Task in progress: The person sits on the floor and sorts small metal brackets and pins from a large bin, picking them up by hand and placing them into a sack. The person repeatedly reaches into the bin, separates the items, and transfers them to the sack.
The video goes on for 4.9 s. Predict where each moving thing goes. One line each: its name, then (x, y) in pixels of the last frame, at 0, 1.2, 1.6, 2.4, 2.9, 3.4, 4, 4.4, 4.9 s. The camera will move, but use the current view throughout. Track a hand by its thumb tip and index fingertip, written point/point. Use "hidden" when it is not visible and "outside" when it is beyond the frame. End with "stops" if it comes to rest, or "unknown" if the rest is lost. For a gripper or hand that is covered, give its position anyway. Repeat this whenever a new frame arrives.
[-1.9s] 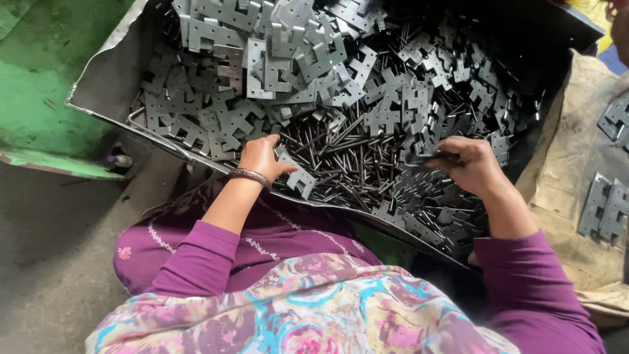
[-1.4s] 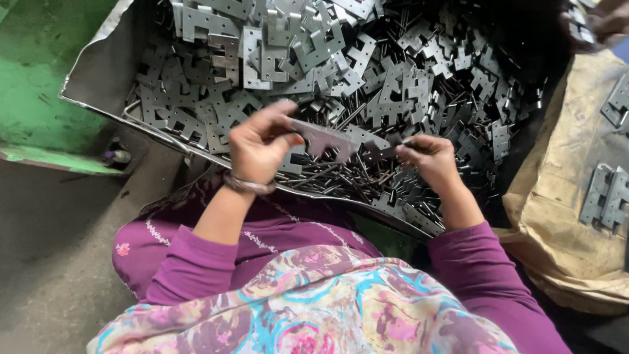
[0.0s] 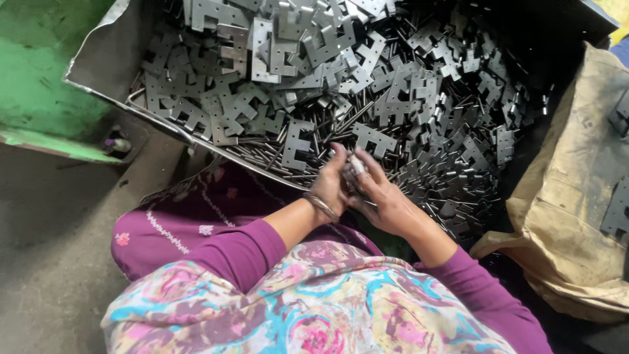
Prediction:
notched steel hinge plate: (349, 174) (599, 184) (599, 184) (599, 184) (599, 184) hidden hidden hidden hidden
notched steel hinge plate: (297, 145) (304, 102) (322, 117) (342, 158) (465, 178) (606, 200) stops
notched steel hinge plate: (374, 140) (367, 144) (424, 157) (350, 161) hidden hidden hidden hidden hidden
notched steel hinge plate: hidden hidden hidden hidden hidden hidden (329, 107) (242, 86) (333, 152)
notched steel hinge plate: hidden hidden hidden hidden hidden hidden (417, 135) (463, 135) (343, 158)
left hand: (341, 146)/(367, 162) (329, 113)/(321, 112) (315, 128)/(314, 123) (357, 161)/(352, 153) (297, 134)/(276, 122) (335, 145)/(335, 149) (315, 109)/(316, 101) (269, 83)/(270, 85) (346, 142)/(349, 145)
right hand: (354, 199)/(350, 168) (395, 160)/(378, 142) (440, 158)/(438, 141) (366, 180)/(360, 141) (611, 202)/outside (422, 134)/(419, 112) (429, 127)/(431, 121) (481, 152)/(485, 141) (354, 187)/(344, 161)

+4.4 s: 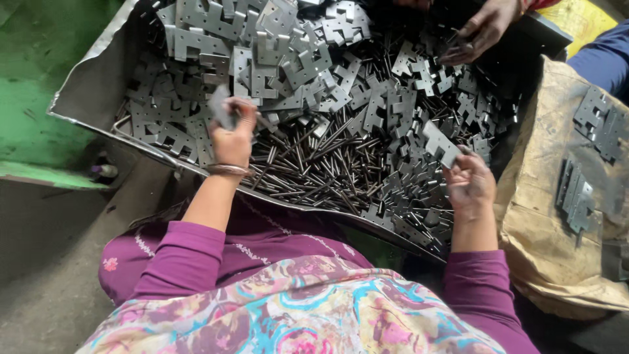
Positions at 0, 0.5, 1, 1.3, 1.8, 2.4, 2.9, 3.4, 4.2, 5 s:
notched steel hinge plate: (223, 107) (316, 166) (609, 168) hidden hidden hidden hidden hidden hidden hidden
notched steel hinge plate: (441, 144) (326, 172) (612, 171) hidden hidden hidden hidden hidden hidden hidden
shiny notched hinge plate: hidden hidden hidden hidden (341, 194) (328, 203) (328, 203) hidden hidden (282, 108)
notched steel hinge plate: hidden hidden hidden hidden hidden (347, 155) (315, 138) (343, 171) (582, 175) hidden
notched steel hinge plate: hidden hidden hidden hidden hidden (421, 167) (427, 167) (347, 176) (584, 178) hidden
left hand: (250, 103)/(251, 105) (328, 156)/(332, 159) (303, 119)/(292, 103) (292, 130)/(286, 106) (359, 216)/(354, 193) (336, 150)/(337, 146) (320, 149)/(326, 145) (329, 153)/(362, 165) (344, 184)/(342, 174) (304, 133)/(312, 103)
right hand: (459, 159)/(462, 148) (338, 200)/(327, 175) (597, 192)/(628, 178) (591, 213)/(591, 205) (426, 177)/(431, 154) (442, 174)/(445, 171) (425, 181)/(431, 160) (356, 198)/(344, 176) (605, 182)/(612, 166) (419, 179)/(421, 166)

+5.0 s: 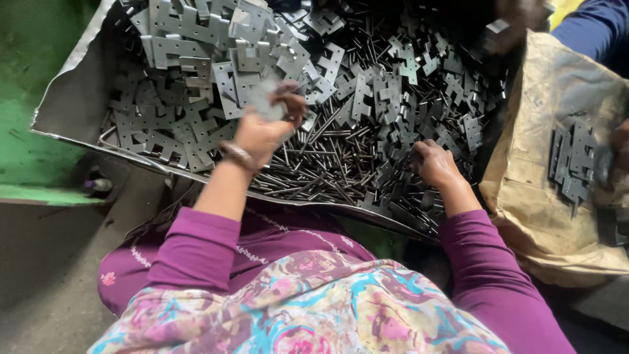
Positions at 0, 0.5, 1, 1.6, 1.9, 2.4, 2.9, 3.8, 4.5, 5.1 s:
shiny notched hinge plate: (265, 99) (316, 136) (327, 182) (308, 168) (301, 177) (303, 176) (465, 140) hidden hidden hidden
notched steel hinge plate: hidden (441, 137) (389, 151) (320, 171) (334, 156) (310, 179) (458, 145) hidden hidden hidden
notched steel hinge plate: hidden hidden hidden hidden hidden hidden (272, 156) (275, 166) (292, 170) (306, 153)
notched steel hinge plate: hidden hidden hidden hidden hidden hidden hidden (403, 145) (393, 165) (383, 162)
left hand: (291, 124)/(296, 93) (322, 144)/(324, 135) (313, 150)/(342, 153) (290, 154)/(326, 153) (307, 162)/(319, 157) (294, 159)/(313, 152) (272, 167)/(283, 141) (278, 147)/(276, 136) (284, 164)/(285, 164) (319, 166)/(310, 158)
right hand: (414, 164)/(415, 150) (444, 128)/(446, 121) (358, 199)/(340, 194) (329, 191)/(325, 167) (350, 161)/(346, 144) (319, 203)/(317, 176) (471, 168)/(476, 147) (402, 152)/(413, 139) (405, 161)/(400, 149) (386, 156)/(380, 143)

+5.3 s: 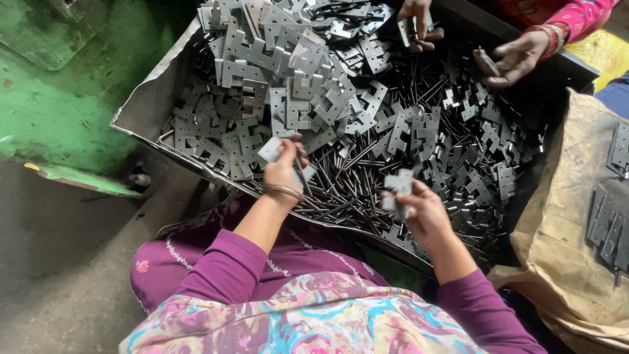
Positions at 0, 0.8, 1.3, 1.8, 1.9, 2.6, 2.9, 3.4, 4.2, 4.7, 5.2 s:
notched steel hinge plate: (283, 157) (399, 185) hidden hidden hidden hidden hidden hidden hidden hidden hidden
notched steel hinge plate: hidden hidden (301, 180) (294, 147) (271, 140) (320, 182) (321, 180) (324, 181) stops
left hand: (297, 144)/(302, 142) (284, 175)/(270, 167) (292, 177)/(291, 175) (306, 160)/(313, 118) (290, 157)/(282, 111) (314, 185)/(316, 179) (316, 184)/(313, 183) (324, 189)/(317, 185) (326, 187)/(317, 183) stops
right hand: (402, 197)/(402, 179) (413, 201)/(409, 177) outside (477, 225)/(480, 199) (457, 250)/(470, 208) (452, 251)/(443, 239) (445, 238)/(444, 239) (446, 245)/(444, 233) (467, 259)/(472, 225) (465, 264)/(465, 236) (475, 254)/(466, 244)

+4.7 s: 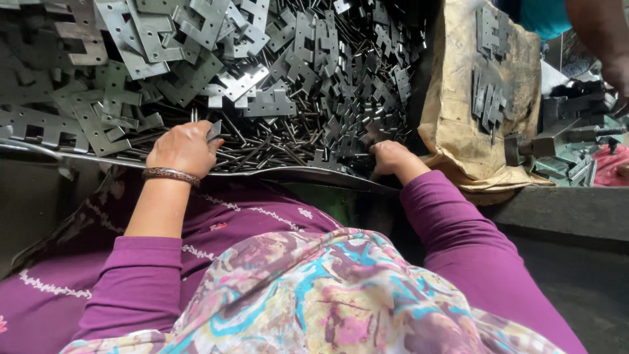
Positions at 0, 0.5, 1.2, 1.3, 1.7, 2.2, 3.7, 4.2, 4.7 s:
notched steel hinge plate: (213, 131) (214, 132) (209, 133) (209, 134) (209, 135) (202, 134) (155, 135) (223, 131) (426, 74)
bunch of dark hinge plates: (372, 136) (367, 142) (365, 141) (366, 142) (363, 144) (336, 105) hidden hidden hidden
notched steel hinge plate: hidden hidden hidden hidden hidden hidden (304, 115) (232, 135) (427, 77)
left hand: (220, 142)/(206, 137) (221, 144)/(207, 139) (217, 146)/(205, 140) (217, 147)/(204, 141) (217, 147)/(205, 142) (209, 148)/(196, 141) (155, 104)/(166, 107) (177, 114)/(237, 108) (128, 73)/(98, 60)
right hand: (376, 181)/(372, 154) (383, 168)/(374, 161) (380, 170)/(378, 164) (379, 171)/(372, 163) (384, 165)/(370, 152) (356, 109)/(346, 92) (319, 116)/(306, 110) (253, 165)/(236, 127) (424, 101)/(424, 84)

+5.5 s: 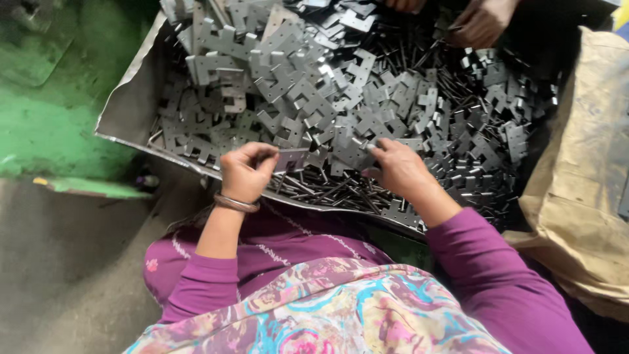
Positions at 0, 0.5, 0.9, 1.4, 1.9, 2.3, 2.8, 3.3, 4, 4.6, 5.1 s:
notched steel hinge plate: (287, 159) (303, 150) (327, 174) (324, 174) (482, 180) (618, 185) (618, 185) hidden hidden hidden hidden
notched steel hinge plate: (368, 147) (363, 140) (411, 157) (335, 182) (489, 184) (621, 186) (621, 186) hidden hidden hidden hidden
notched steel hinge plate: hidden hidden hidden hidden hidden (332, 154) (344, 177) (301, 164) (390, 159) hidden hidden
notched steel hinge plate: hidden hidden hidden hidden hidden hidden (382, 128) (382, 154) (395, 160) hidden hidden
notched steel hinge plate: hidden hidden hidden hidden hidden hidden hidden hidden hidden (294, 150) (282, 140)
left hand: (271, 154)/(270, 147) (304, 157)/(309, 152) (326, 167)/(331, 164) (332, 165)/(343, 156) (315, 175)/(301, 159) (341, 172)/(335, 169) (336, 186)/(332, 178) (322, 157)/(325, 146) (311, 190)/(288, 175) (289, 164)/(282, 160) (273, 149)/(270, 120)
right hand: (374, 170)/(377, 147) (380, 155)/(374, 135) (424, 155)/(419, 144) (351, 194)/(343, 169) outside (448, 143)/(454, 120) (384, 145)/(391, 122) (396, 171)/(393, 165) (403, 165)/(401, 143) outside (398, 165)/(384, 136)

